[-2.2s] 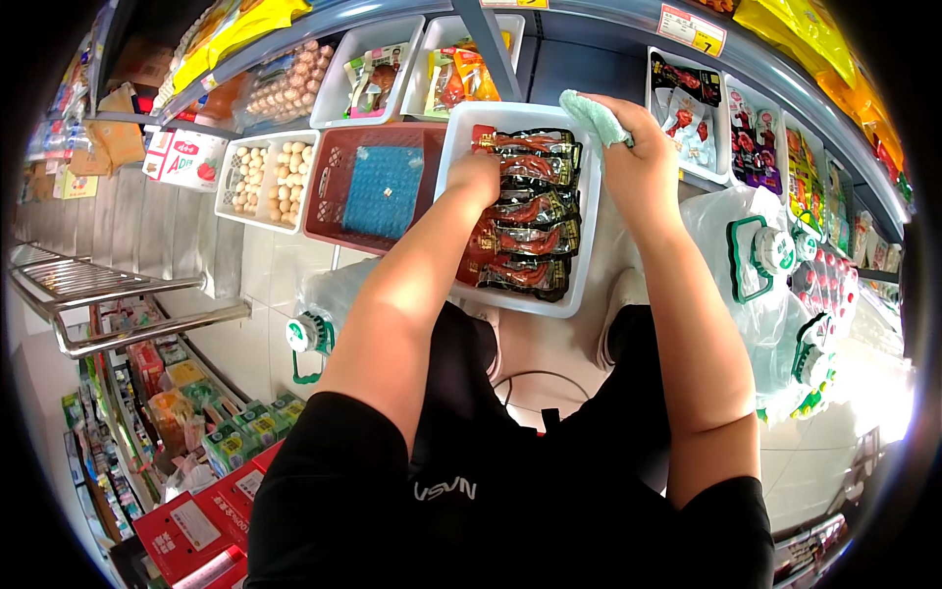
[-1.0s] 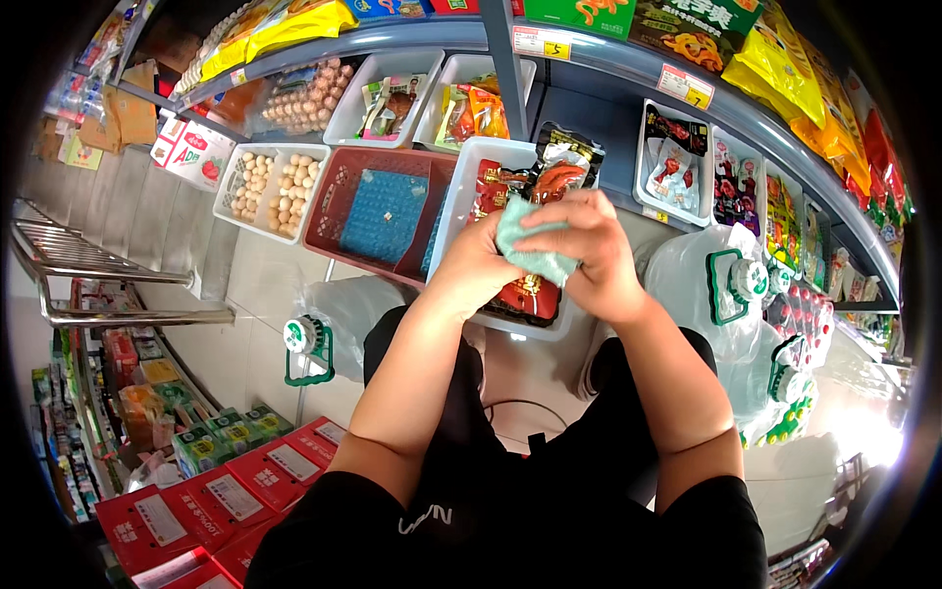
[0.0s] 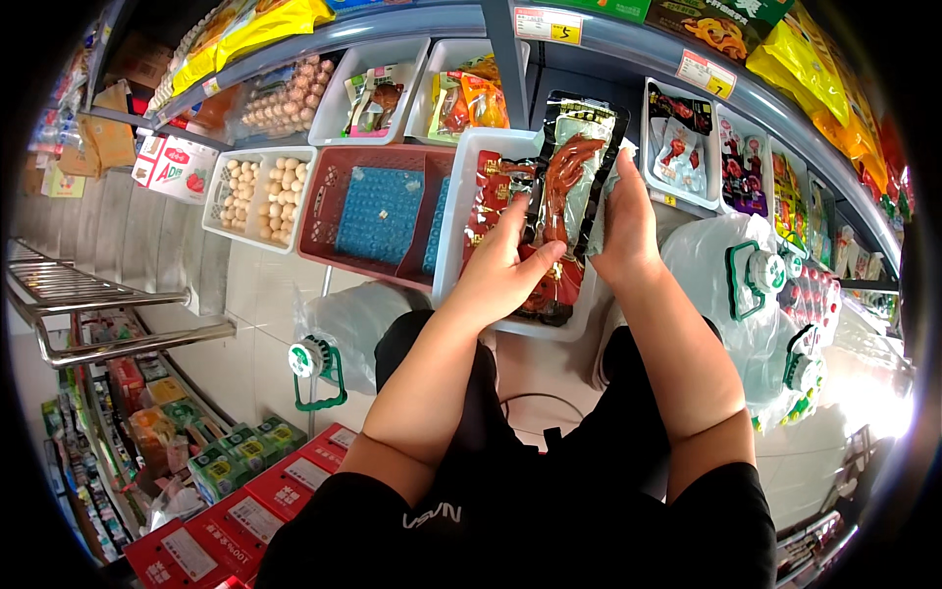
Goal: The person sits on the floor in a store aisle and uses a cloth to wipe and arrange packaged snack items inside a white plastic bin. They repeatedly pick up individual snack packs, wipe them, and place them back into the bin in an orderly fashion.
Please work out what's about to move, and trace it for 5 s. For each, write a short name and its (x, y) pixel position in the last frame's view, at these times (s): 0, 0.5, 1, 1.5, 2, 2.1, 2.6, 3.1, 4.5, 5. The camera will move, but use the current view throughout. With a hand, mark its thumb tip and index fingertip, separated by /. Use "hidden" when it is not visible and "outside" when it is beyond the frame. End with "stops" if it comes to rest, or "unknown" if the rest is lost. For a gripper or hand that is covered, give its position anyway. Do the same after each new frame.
light green cloth: (624, 150) (541, 208) (592, 156) (644, 155) (632, 159) (628, 159) (626, 164) (618, 169) (532, 196) (575, 219)
red and black snack pack: (568, 199) (507, 187) (539, 217) (535, 197) (533, 203) (537, 201) (537, 204) (537, 204) hidden hidden
red and black snack pack: hidden hidden hidden hidden (551, 176) (551, 176) (549, 167) (548, 167) (581, 161) (542, 170)
left hand: (557, 241)/(531, 187) (479, 185)/(521, 175) (471, 185)/(563, 201) (491, 235)/(512, 176) (492, 248)/(505, 221) (498, 226)/(504, 208) (511, 206)/(512, 175) (503, 200)/(501, 180) (542, 224)/(537, 200) (539, 203)/(537, 172)
right hand: (623, 151)/(570, 146) (548, 228)/(531, 198) (616, 179)/(588, 149) (651, 149)/(643, 127) (646, 162)/(633, 135) (641, 163)/(629, 134) (633, 163)/(623, 139) (628, 170)/(617, 144) (561, 211)/(531, 196) (600, 163)/(566, 163)

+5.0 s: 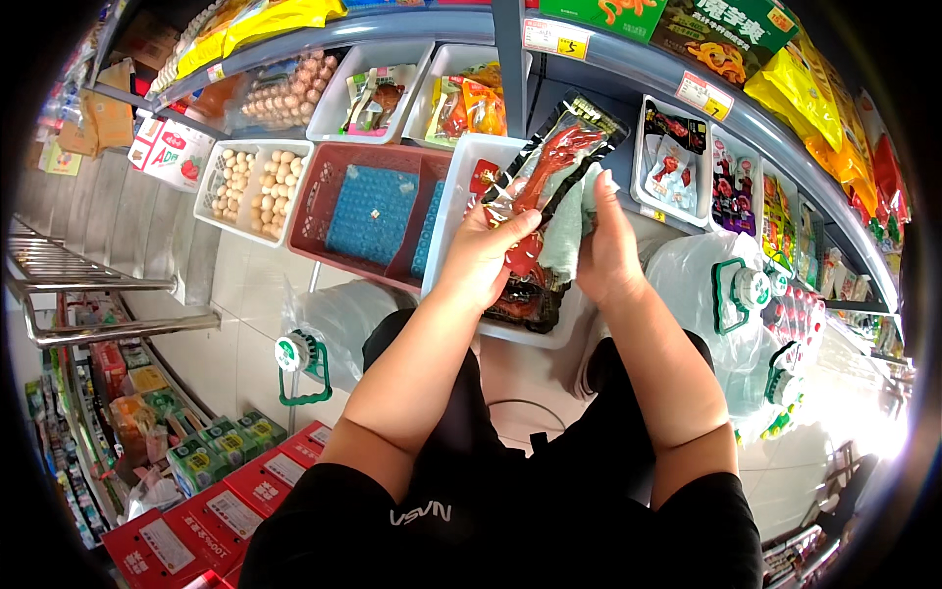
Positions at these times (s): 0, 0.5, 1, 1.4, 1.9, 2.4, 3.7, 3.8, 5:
light green cloth: (568, 228) (590, 228) (526, 221) (639, 155) (632, 161) (623, 172) (600, 178) (592, 184) (584, 182)
red and black snack pack: (548, 177) (591, 164) (568, 173) (595, 215) (553, 196) (558, 247) hidden hidden hidden
red and black snack pack: hidden hidden hidden hidden (542, 198) (542, 198) (543, 195) (546, 203) (552, 221)
left hand: (535, 210)/(535, 180) (561, 262)/(575, 188) (515, 210)/(527, 177) (520, 216)/(542, 204) (481, 190)/(490, 177) (478, 257)/(503, 256) (525, 210)/(522, 204) (531, 222)/(533, 209) (550, 254)/(543, 213)
right hand: (596, 175)/(563, 173) (586, 180)/(578, 176) (550, 249)/(514, 222) (643, 172)/(626, 138) (639, 176)/(617, 146) (630, 191)/(608, 155) (609, 200)/(589, 164) (603, 204)/(579, 170) (600, 206)/(576, 180)

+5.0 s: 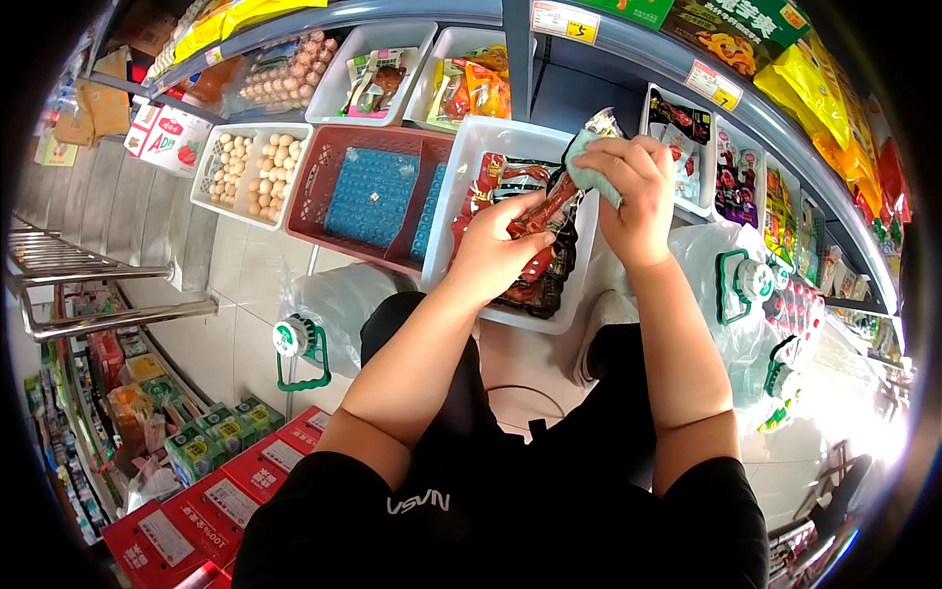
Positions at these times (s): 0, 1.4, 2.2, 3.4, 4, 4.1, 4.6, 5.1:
light green cloth: (589, 165) (621, 190) (560, 198) (605, 167) (653, 152) (653, 157) (649, 157) (633, 164)
red and black snack pack: (556, 203) (563, 185) (547, 164) (559, 191) (531, 233) (531, 225) stops
left hand: (553, 237)/(546, 196) (551, 235)/(548, 192) (550, 217)/(547, 181) (538, 236)/(557, 191) (491, 241)/(517, 220) (485, 266)/(510, 237) (504, 182)/(503, 165) (497, 185)/(495, 167)
right hand: (605, 190)/(581, 163) (631, 174)/(609, 166) (565, 230)/(549, 193) (611, 196)/(600, 160) (657, 157)/(659, 126) (657, 160)/(658, 130) (656, 162)/(651, 136) (642, 167)/(635, 141)

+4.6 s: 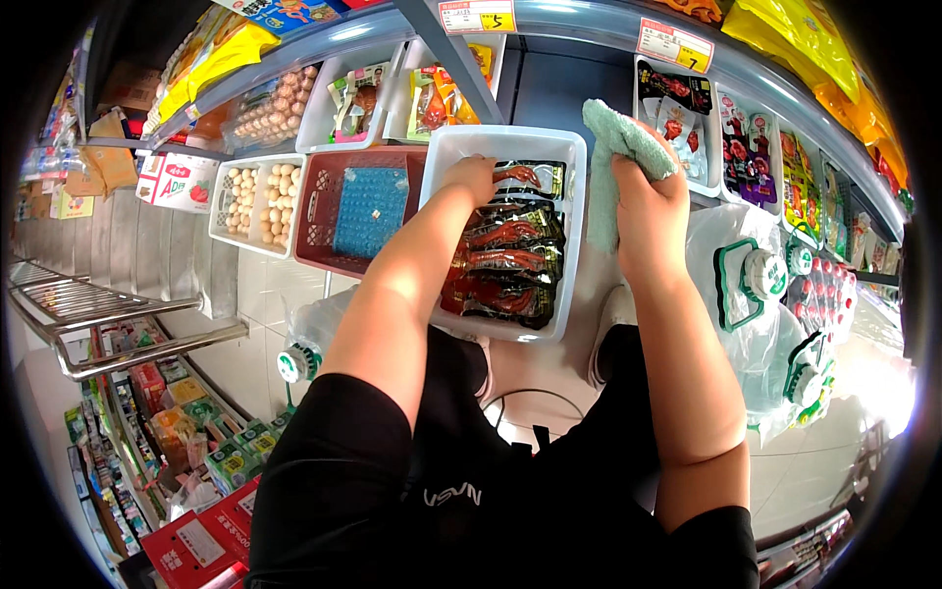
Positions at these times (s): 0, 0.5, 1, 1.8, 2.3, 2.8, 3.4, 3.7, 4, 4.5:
light green cloth: (612, 150) (595, 162) (543, 176) (525, 170) (469, 244) (468, 239) (491, 227) (573, 172) (544, 217) (505, 217)
red and black snack pack: (518, 178) (516, 179) (475, 207) (467, 220) (425, 208) (444, 203) (448, 209) (457, 219) (471, 207) (457, 173)
left hand: (495, 187)/(493, 169) (488, 189)/(485, 171) (494, 223)/(490, 217) (510, 256)/(503, 238) (482, 263)/(473, 222) (498, 253)/(485, 218) (497, 255)/(487, 214) (495, 261)/(490, 229) (515, 265)/(498, 207) (515, 265)/(476, 176)
right hand: (621, 155)/(612, 125) (606, 163)/(595, 134) (554, 205)/(528, 176) (550, 199)/(505, 166) (502, 268)/(461, 261) (496, 251)/(468, 252) (520, 245)/(489, 234) (570, 157)/(567, 144) (514, 182)/(507, 175) (503, 205)/(503, 186)

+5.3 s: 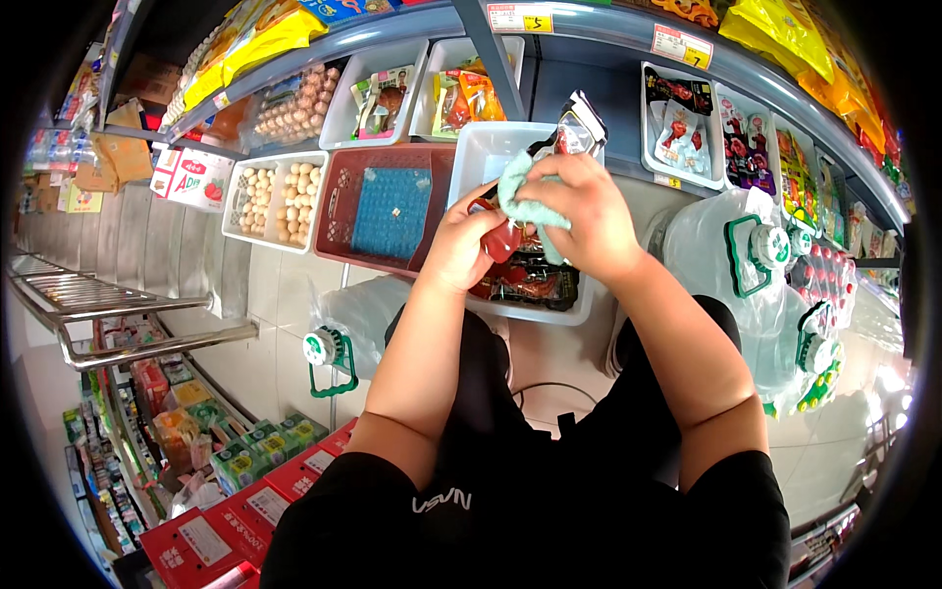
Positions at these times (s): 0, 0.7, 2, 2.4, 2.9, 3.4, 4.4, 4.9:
light green cloth: (530, 203) (624, 137) (610, 150) (619, 147) (621, 149) (625, 147) (615, 162) (613, 164)
red and black snack pack: (545, 165) (536, 186) (538, 169) (538, 169) (539, 160) (541, 157) (543, 158) (534, 161)
red and black snack pack: hidden hidden (542, 212) (544, 199) (540, 184) stops
left hand: (503, 209)/(516, 179) (508, 176)/(528, 171) (509, 262)/(522, 222) (516, 215)/(523, 199) (518, 183)/(523, 177) (512, 250)/(512, 207) (518, 182)/(514, 143) (516, 185)/(506, 177)
right hand: (558, 208)/(533, 186) (638, 136)/(630, 114) (624, 143)/(616, 123) (632, 137)/(622, 120) (634, 139)/(624, 121) (635, 135)/(626, 115) (627, 154)/(617, 138) (625, 154)/(616, 136)

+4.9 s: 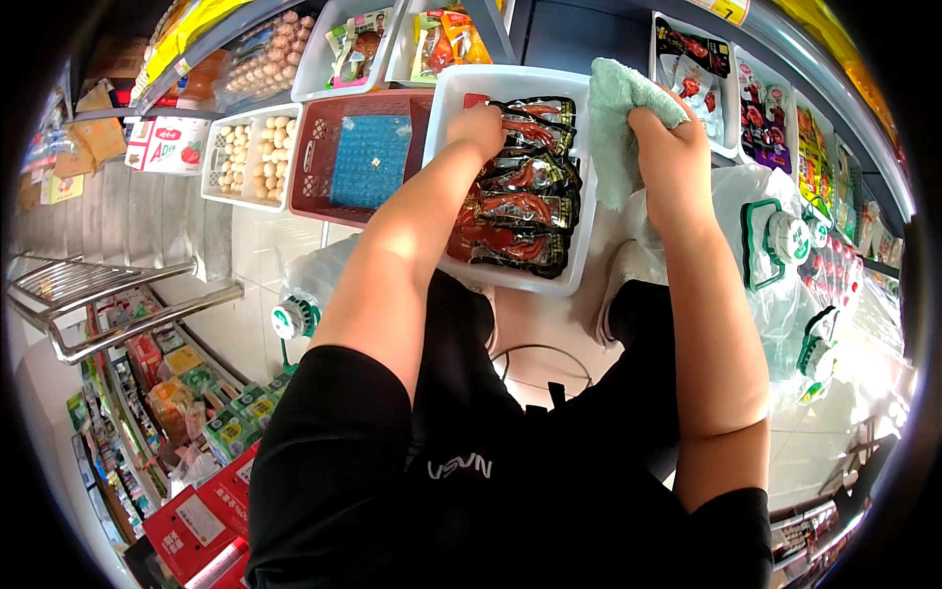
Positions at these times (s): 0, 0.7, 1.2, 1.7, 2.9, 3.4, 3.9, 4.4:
light green cloth: (618, 121) (620, 116) (621, 116) (622, 115) (619, 122) (523, 163) (597, 82) (560, 96)
red and black snack pack: (527, 174) (536, 172) (535, 178) (536, 116) (530, 112) hidden hidden hidden
red and black snack pack: hidden hidden hidden (518, 178) (519, 177) (525, 116) (577, 171) (545, 171)
left hand: (505, 134)/(494, 125) (512, 205)/(511, 178) (503, 223)/(513, 183) (508, 123)/(520, 102) (478, 194)/(476, 175) (538, 182)/(544, 145) (570, 224)/(577, 163) (550, 220)/(554, 162)
right hand: (634, 111)/(624, 88) (637, 102)/(628, 79) (635, 104)/(624, 78) (639, 100)/(628, 77) (639, 105)/(626, 79) (564, 187)/(517, 164) (612, 129)/(572, 90) (593, 136)/(557, 116)

